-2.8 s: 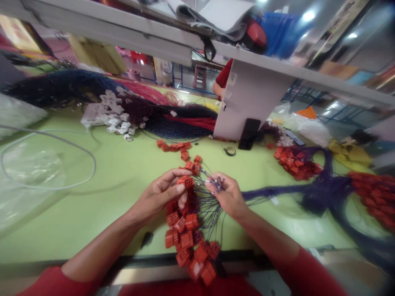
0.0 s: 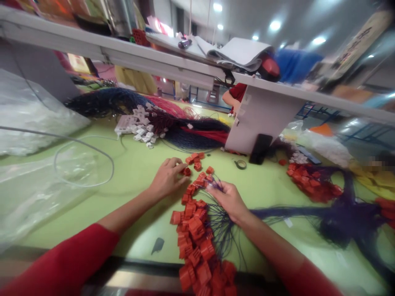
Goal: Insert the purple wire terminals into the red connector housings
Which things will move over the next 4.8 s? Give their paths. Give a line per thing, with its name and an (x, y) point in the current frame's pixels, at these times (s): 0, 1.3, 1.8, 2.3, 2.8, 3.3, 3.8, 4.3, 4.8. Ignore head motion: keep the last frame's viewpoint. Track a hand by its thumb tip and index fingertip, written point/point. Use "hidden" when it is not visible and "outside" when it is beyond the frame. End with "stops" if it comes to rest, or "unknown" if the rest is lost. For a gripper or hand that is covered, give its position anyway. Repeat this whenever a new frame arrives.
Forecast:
red connector housing: (186, 172) (198, 186) (199, 190) (196, 192) hidden hidden hidden hidden hidden
red connector housing: hidden (183, 168) (183, 168) (183, 168) (181, 167) (187, 178) (190, 180) (198, 183) (199, 187)
left hand: (187, 176)/(189, 170) (199, 192)/(203, 183) (199, 195)/(206, 187) (200, 197)/(207, 189) (187, 169)/(186, 165) (190, 172)/(191, 176) (196, 183)/(194, 176) (198, 188)/(202, 179) (202, 193)/(207, 185)
right hand: (206, 187)/(206, 189) (213, 189)/(215, 193) (210, 196)/(210, 194) (210, 188)/(210, 190) (213, 177)/(216, 186) (209, 182)/(212, 186) (213, 182)/(217, 189) (211, 187)/(215, 192) (210, 188)/(210, 192)

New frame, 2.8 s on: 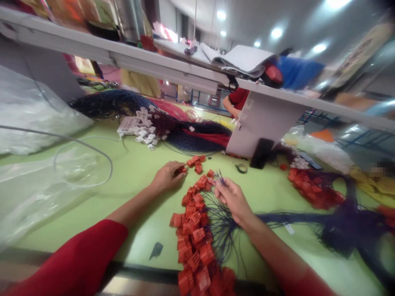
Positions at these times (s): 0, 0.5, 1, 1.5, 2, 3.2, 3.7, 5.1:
red connector housing: (183, 169) (189, 182) (192, 183) (199, 187) (201, 191) hidden hidden hidden
red connector housing: (191, 163) (191, 163) (191, 163) (191, 163) (191, 163) (203, 184) (201, 183) hidden
left hand: (188, 172)/(187, 168) (192, 175)/(193, 179) (197, 187)/(196, 179) (200, 192)/(203, 183) (204, 197)/(208, 189) (208, 191)/(205, 182) (203, 183)/(203, 177) (194, 167)/(197, 164)
right hand: (215, 182)/(217, 190) (211, 186)/(213, 190) (214, 186)/(219, 193) (213, 191)/(216, 197) (211, 192)/(211, 196) (212, 189)/(212, 195) (215, 188)/(221, 196) (224, 174)/(221, 181)

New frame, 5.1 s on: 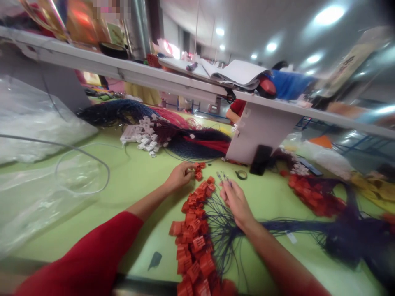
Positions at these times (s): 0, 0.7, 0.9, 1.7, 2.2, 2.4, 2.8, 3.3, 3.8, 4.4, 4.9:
dark blue wire bundle: hidden hidden hidden hidden hidden hidden (123, 159) (123, 159) (123, 159) (120, 135) (120, 133)
red connector housing: (197, 173) (192, 181) (192, 185) (197, 192) (198, 193) (199, 195) (199, 196) (199, 195) hidden hidden hidden
left hand: (193, 174)/(197, 170) (193, 178)/(193, 178) (193, 181)/(193, 183) (205, 199)/(201, 187) (204, 198)/(202, 189) (205, 200)/(203, 191) (206, 202)/(206, 194) (207, 204)/(204, 194) (194, 188)/(194, 179) (136, 135)/(142, 127) (135, 134)/(143, 129)
right hand: (223, 180)/(221, 188) (213, 190)/(217, 196) (211, 193)/(214, 199) (211, 200)/(212, 202) (212, 200)/(214, 204) (211, 201)/(213, 204) (209, 202)/(210, 204) (209, 200)/(211, 203) (219, 185)/(215, 188) (216, 184)/(214, 188) (220, 184)/(217, 189)

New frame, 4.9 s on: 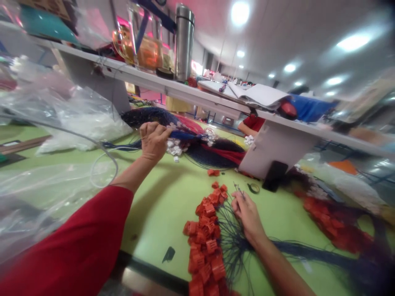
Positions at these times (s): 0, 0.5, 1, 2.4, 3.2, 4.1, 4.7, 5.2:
dark blue wire bundle: (159, 135) (155, 159) stops
red connector housing: (210, 172) (210, 172) (210, 171) (219, 202) hidden hidden hidden hidden
red connector housing: (215, 185) (215, 185) (215, 185) (215, 185) (216, 183) (219, 194) (221, 200) hidden
left hand: (167, 137)/(173, 134) (202, 174)/(201, 171) (215, 176)/(212, 173) (221, 209)/(228, 200) (222, 185)/(218, 187) (221, 200)/(223, 190) (222, 206)/(229, 200) (221, 186)/(221, 185)
right hand: (236, 191)/(231, 197) (235, 192)/(236, 200) (233, 193)/(234, 198) (227, 210)/(226, 209) (235, 190)/(233, 197) (233, 200)/(234, 207) (230, 209)/(232, 212) (241, 189)/(235, 190)

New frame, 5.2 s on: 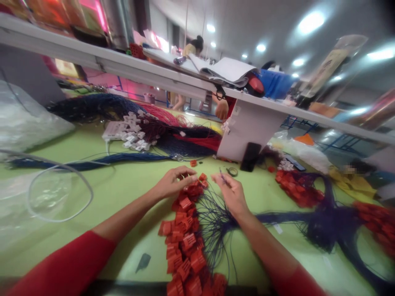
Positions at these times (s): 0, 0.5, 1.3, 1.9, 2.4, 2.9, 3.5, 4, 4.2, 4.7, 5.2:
purple wire bundle with red connectors: (214, 224) (214, 224) (213, 227) (213, 227) (213, 228) (213, 229) (214, 225) (218, 222) (221, 225) (220, 222) (235, 219)
red connector housing: (193, 163) (193, 164) (195, 190) (195, 192) (195, 197) (195, 199) hidden hidden hidden hidden hidden
left hand: (196, 177)/(197, 176) (198, 167)/(192, 165) (198, 196)/(199, 185) (194, 197)/(196, 188) (195, 199)/(202, 192) (194, 202)/(202, 195) (194, 191)/(193, 184) (189, 195)/(186, 190) (202, 189)/(203, 182) (233, 179)/(235, 179) (279, 175)/(281, 170)
right hand: (216, 177)/(210, 179) (210, 180)/(213, 190) (206, 190)/(204, 204) (203, 196)/(205, 208) (204, 204)/(206, 208) (202, 201)/(203, 207) (202, 197)/(206, 201) (220, 182)/(215, 187) (225, 185)/(219, 191) (251, 183)/(251, 188) (255, 187)/(253, 194)

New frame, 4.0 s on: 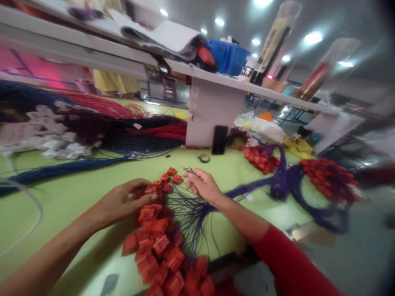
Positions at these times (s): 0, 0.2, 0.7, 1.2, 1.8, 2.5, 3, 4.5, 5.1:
purple wire bundle with red connectors: (191, 212) (193, 214) (196, 210) (210, 202) (200, 204) (186, 209) (187, 210) (186, 212) (188, 214)
red connector housing: (241, 147) (241, 147) (241, 147) (245, 146) (198, 159) (169, 171) (169, 177) (167, 184) (168, 184)
left hand: (154, 195)/(152, 191) (167, 185)/(170, 176) (202, 166)/(205, 165) (246, 152)/(247, 148) (203, 163)/(200, 160) (168, 170)/(173, 160) (172, 179)/(170, 173) (175, 188)/(172, 180) (174, 188)/(171, 180)
right hand: (187, 173)/(184, 178) (191, 175)/(187, 182) (220, 165)/(221, 170) (226, 168)/(225, 175) (208, 172)/(208, 178) (185, 174)/(190, 181) (184, 178)/(187, 182) (183, 185)/(183, 187) (182, 186)/(183, 187)

